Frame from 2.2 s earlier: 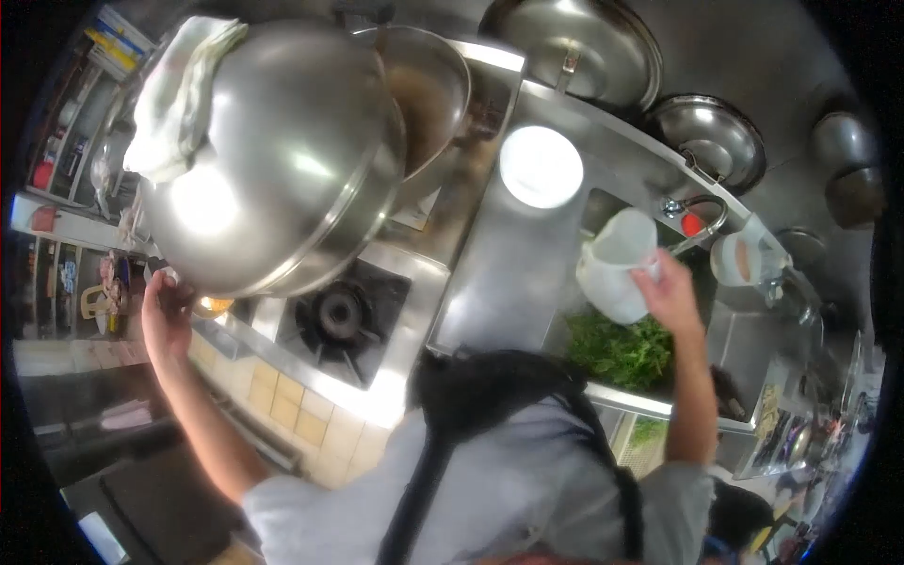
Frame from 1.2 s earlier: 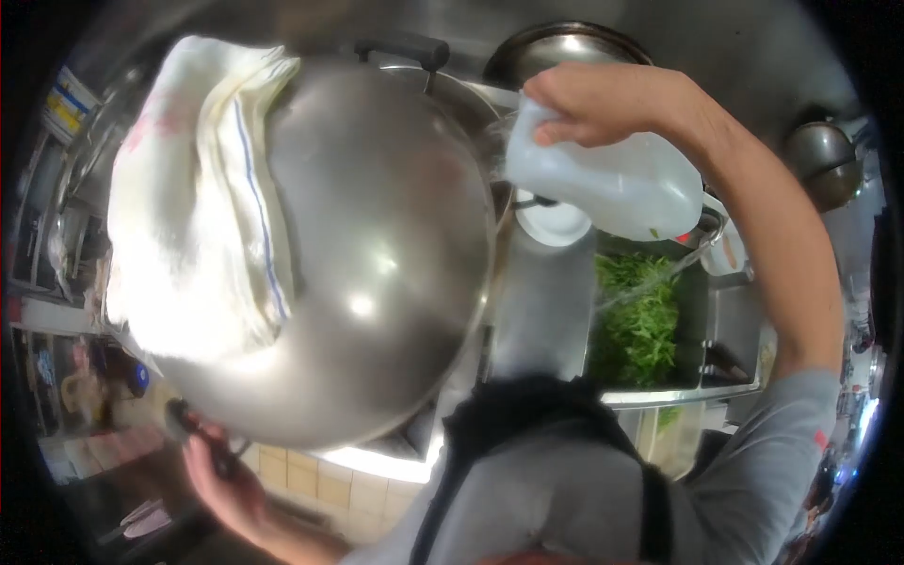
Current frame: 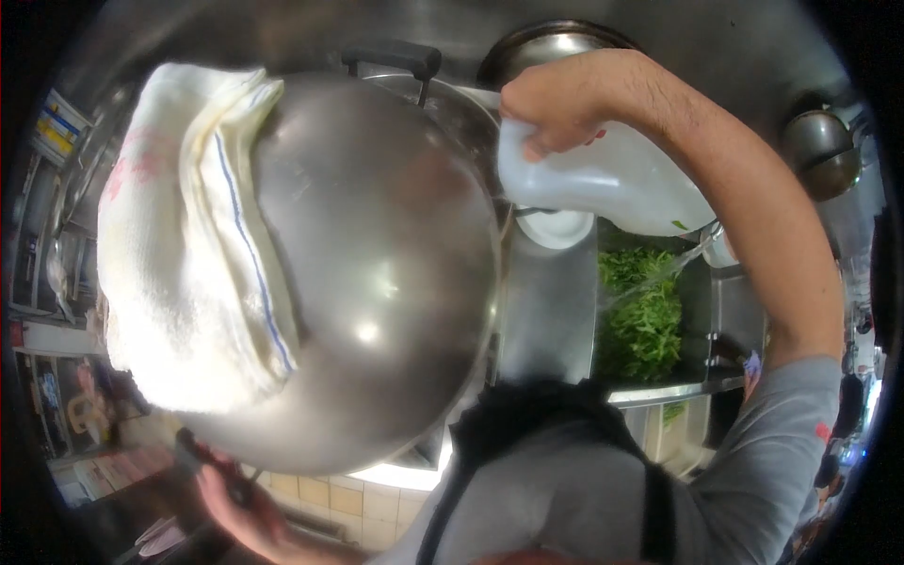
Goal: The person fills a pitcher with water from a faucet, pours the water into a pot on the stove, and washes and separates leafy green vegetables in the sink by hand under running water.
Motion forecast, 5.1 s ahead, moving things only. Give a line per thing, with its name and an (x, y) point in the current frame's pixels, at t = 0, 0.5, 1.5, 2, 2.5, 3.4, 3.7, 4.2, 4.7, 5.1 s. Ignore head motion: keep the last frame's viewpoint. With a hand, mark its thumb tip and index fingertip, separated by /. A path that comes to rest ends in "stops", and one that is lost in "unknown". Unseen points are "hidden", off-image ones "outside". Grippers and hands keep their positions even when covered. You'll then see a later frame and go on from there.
white plastic pitcher: (607, 178) (630, 224) (593, 317) (593, 317) (593, 317) (611, 329) (695, 369) (739, 405) (739, 411) (727, 422)
steel steamer with domed lid: (325, 273) (303, 267) (317, 199) (362, 174) (368, 172) (349, 164) stops
curved steel faucet: (715, 233) (715, 233) (715, 233) (715, 233) (715, 233) (715, 233) (715, 233) (715, 233) (656, 209) (682, 211)
left hand: (202, 474)/(200, 449) (175, 428)/(182, 423) (141, 244)/(144, 234) (166, 144)/(171, 147) (159, 156)/(162, 151) (542, 339)/(526, 293) (656, 320)/(645, 300) (696, 261)/(688, 252) (655, 199)/(644, 203) (671, 219)/(660, 209)
right hand: (541, 152)/(555, 139) (621, 201)/(618, 187) (657, 206)/(635, 190) (585, 129)/(570, 148) (590, 135)/(574, 153) (626, 358)/(629, 342) (696, 392)/(701, 377) (731, 423)/(735, 418) (733, 430)/(732, 429) (723, 440)/(723, 439)

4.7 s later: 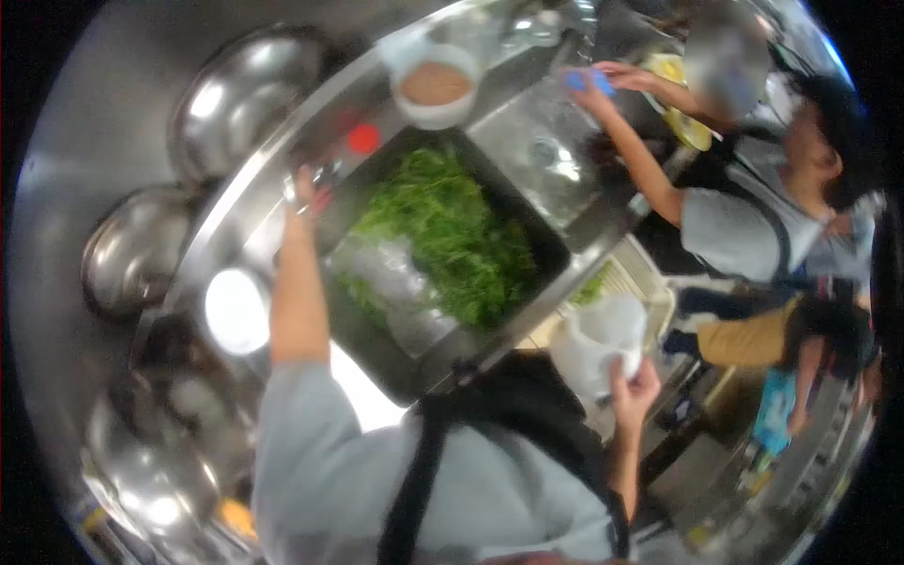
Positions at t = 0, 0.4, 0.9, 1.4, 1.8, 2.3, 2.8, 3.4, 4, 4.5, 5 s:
white plastic pitcher: (599, 346) (592, 365) (596, 368) (584, 373) (561, 372) (558, 376) (584, 364) (615, 203) (559, 187) (554, 200) (554, 200)
curved steel faucet: (299, 186) (299, 174) (297, 173) (295, 160) (295, 160) (295, 160) (295, 160) (295, 160) (295, 160) (287, 176) (288, 181)
left hand: (303, 166)/(310, 171) (320, 175)/(314, 168) (329, 178)/(311, 166) (346, 208)/(314, 198) (519, 352)/(512, 313) (514, 345)/(517, 311) (521, 349)/(513, 310) (422, 355)/(411, 334) (349, 333)/(339, 324) (306, 166)/(307, 178) (302, 176)/(326, 182)
right hand: (618, 362)/(620, 356) (614, 374)/(618, 367) (613, 380)/(614, 374) (587, 397)/(595, 387) (567, 396)/(569, 386) (566, 403)/(565, 393) (597, 385)/(598, 376) (649, 220)/(651, 207) (562, 191)/(562, 188) (603, 207)/(601, 197) (517, 239)/(511, 230)

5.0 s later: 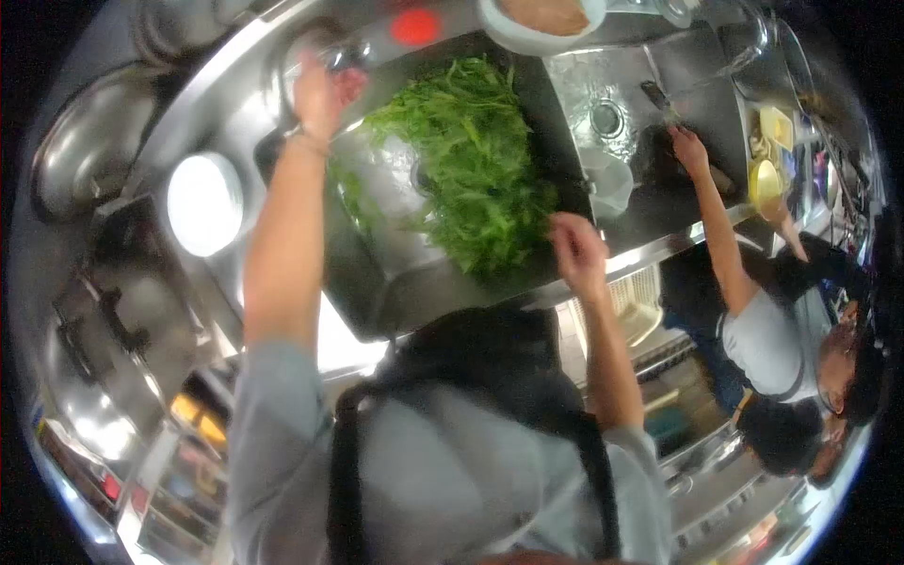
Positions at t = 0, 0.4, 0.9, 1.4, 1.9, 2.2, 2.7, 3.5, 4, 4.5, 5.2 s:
curved steel faucet: (290, 64) (259, 56) (259, 56) (259, 56) (259, 56) (259, 56) (259, 56) (259, 56) (302, 42) (289, 66) (289, 66)
bunch of leafy greens: (473, 162) (473, 162) (492, 159) (478, 149) (471, 153) (458, 144) (438, 134) (445, 133) (391, 115) (387, 156) (305, 178)
left hand: (314, 55)/(345, 68) (500, 146)/(496, 125) (489, 157)/(482, 126) (472, 158)/(463, 119) (474, 160)/(466, 129) (466, 145)/(453, 122) (451, 128)/(437, 113) (454, 139)/(447, 111) (376, 90)/(371, 85) (357, 134)/(352, 130) (245, 197)/(236, 180)
right hand: (560, 231)/(558, 218) (532, 207)/(529, 196) (525, 173)/(538, 147) (504, 149)/(508, 124) (495, 154)/(497, 129) (491, 141)/(494, 125) (503, 139)/(511, 128) (469, 130)/(467, 119) (489, 160)/(476, 134) (399, 113)/(405, 81) (345, 179)/(348, 182)

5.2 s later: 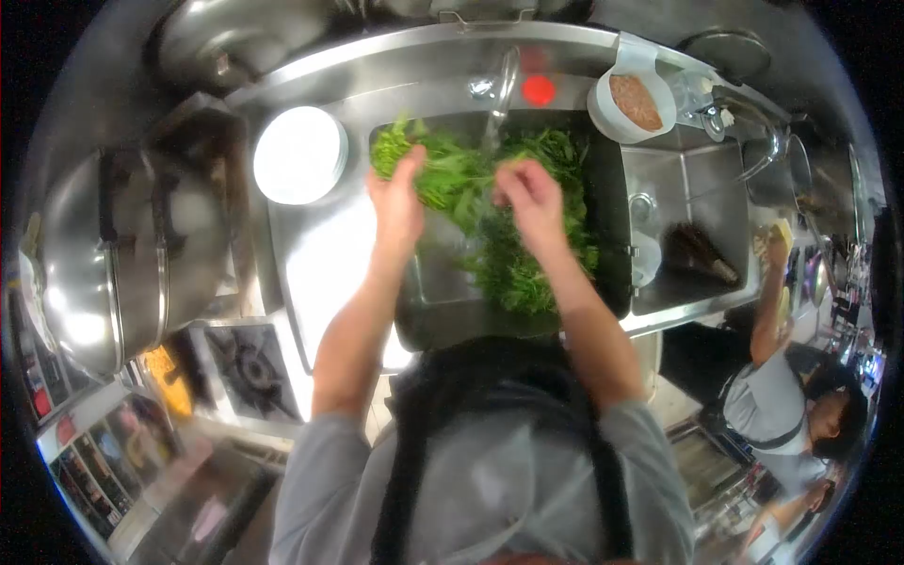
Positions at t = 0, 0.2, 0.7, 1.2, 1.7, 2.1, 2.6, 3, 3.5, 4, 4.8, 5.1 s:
bunch of leafy greens: (435, 169) (420, 166) (471, 179) (488, 198) (453, 165) (465, 180) (451, 187) (445, 193) (425, 194) (438, 199) (451, 172) (441, 171)
left hand: (421, 148)/(410, 133) (417, 131)/(409, 123) (483, 134)/(465, 134) (535, 112)/(511, 114) (440, 198)/(430, 185) (461, 213)/(447, 197) (440, 226)/(435, 211) (430, 221)/(424, 200) (417, 213)/(405, 192) (432, 214)/(418, 184) (426, 207)/(435, 144) (391, 195)/(408, 124)
right hand: (501, 175)/(501, 178) (525, 155)/(525, 157) (509, 132)/(505, 122) (499, 149)/(494, 154) (483, 155)/(470, 152) (505, 139)/(484, 142) (490, 156)/(481, 153) (496, 171)/(490, 161) (532, 156)/(524, 156) (496, 178)/(484, 171) (477, 174)/(480, 148) (527, 156)/(527, 147)

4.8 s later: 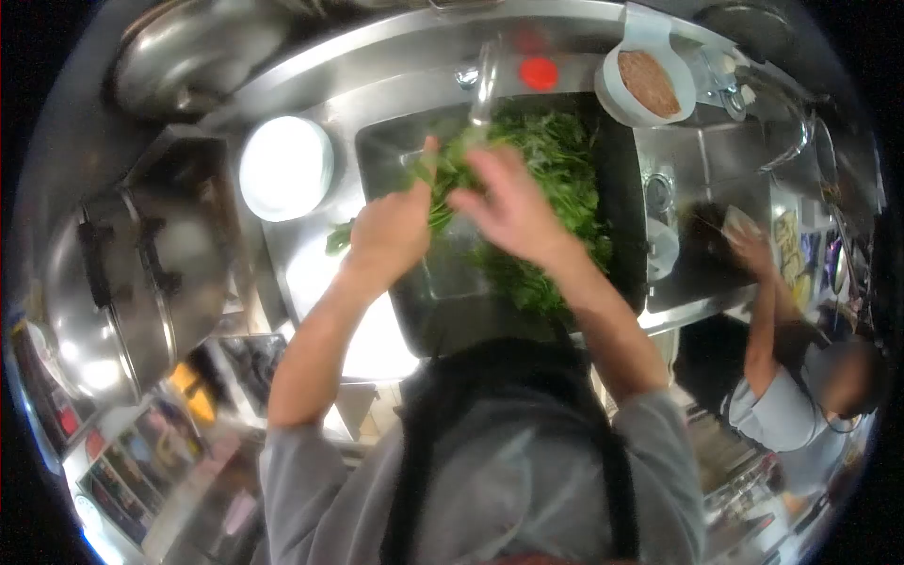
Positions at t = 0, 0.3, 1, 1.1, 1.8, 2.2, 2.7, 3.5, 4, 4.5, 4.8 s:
bunch of leafy greens: (435, 186) (425, 184) (431, 215) (429, 205) (393, 187) (395, 195) (403, 209) (431, 229) (441, 206) (424, 185) (419, 189)
left hand: (413, 225)/(416, 152) (374, 213)/(380, 137) (394, 207)/(436, 165) (378, 208)/(411, 162) (374, 221)/(374, 185) (396, 194)/(393, 183) (418, 214)/(409, 197) (399, 211)/(427, 203) (411, 183)/(430, 183) (439, 201)/(433, 179) (430, 202)/(426, 170)
right hand: (462, 190)/(465, 158) (525, 156)/(524, 145) (444, 194)/(441, 177) (472, 174)/(470, 165) (519, 192)/(514, 181) (449, 253)/(444, 209) (477, 212)/(469, 203) (520, 183)/(505, 178) (489, 227)/(479, 230) (448, 221)/(436, 197) (458, 159)/(455, 143)

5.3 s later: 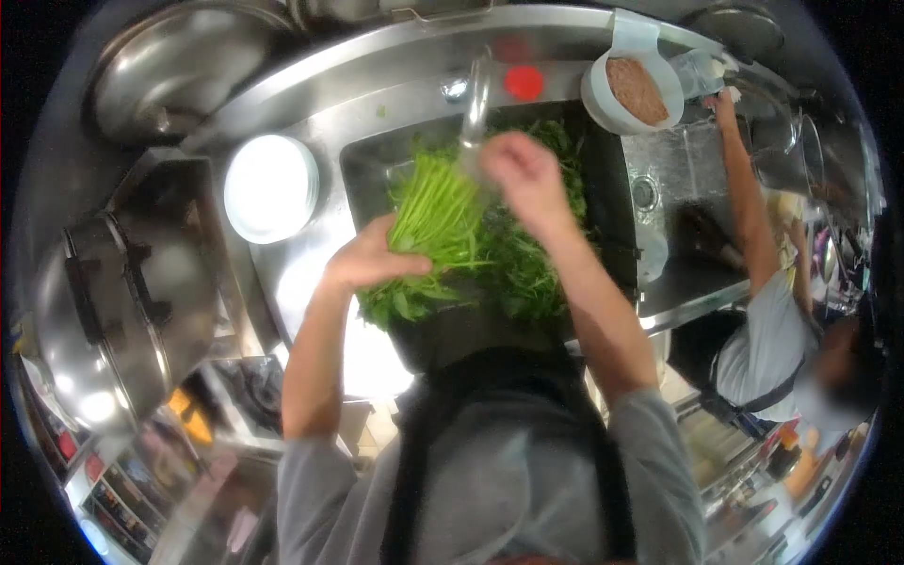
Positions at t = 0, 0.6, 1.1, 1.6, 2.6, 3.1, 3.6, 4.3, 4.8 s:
bunch of leafy greens: (431, 233) (422, 249) (416, 259) (410, 265) (389, 233) (390, 236) (424, 243) (402, 246) (399, 216)
left hand: (429, 266)/(431, 224) (420, 281)/(430, 223) (400, 286)/(406, 234) (395, 298)/(407, 259) (383, 255)/(377, 216) (391, 266)/(379, 215) (416, 283)/(419, 218) (392, 291)/(399, 218) (403, 253)/(392, 190)
right hand: (486, 153)/(480, 150) (457, 271)/(428, 229) (458, 246)/(450, 235) (468, 246)/(460, 242) (532, 164)/(518, 167) (501, 167)/(497, 161) (468, 224)/(449, 226) (467, 251)/(453, 230) (433, 203)/(427, 182)

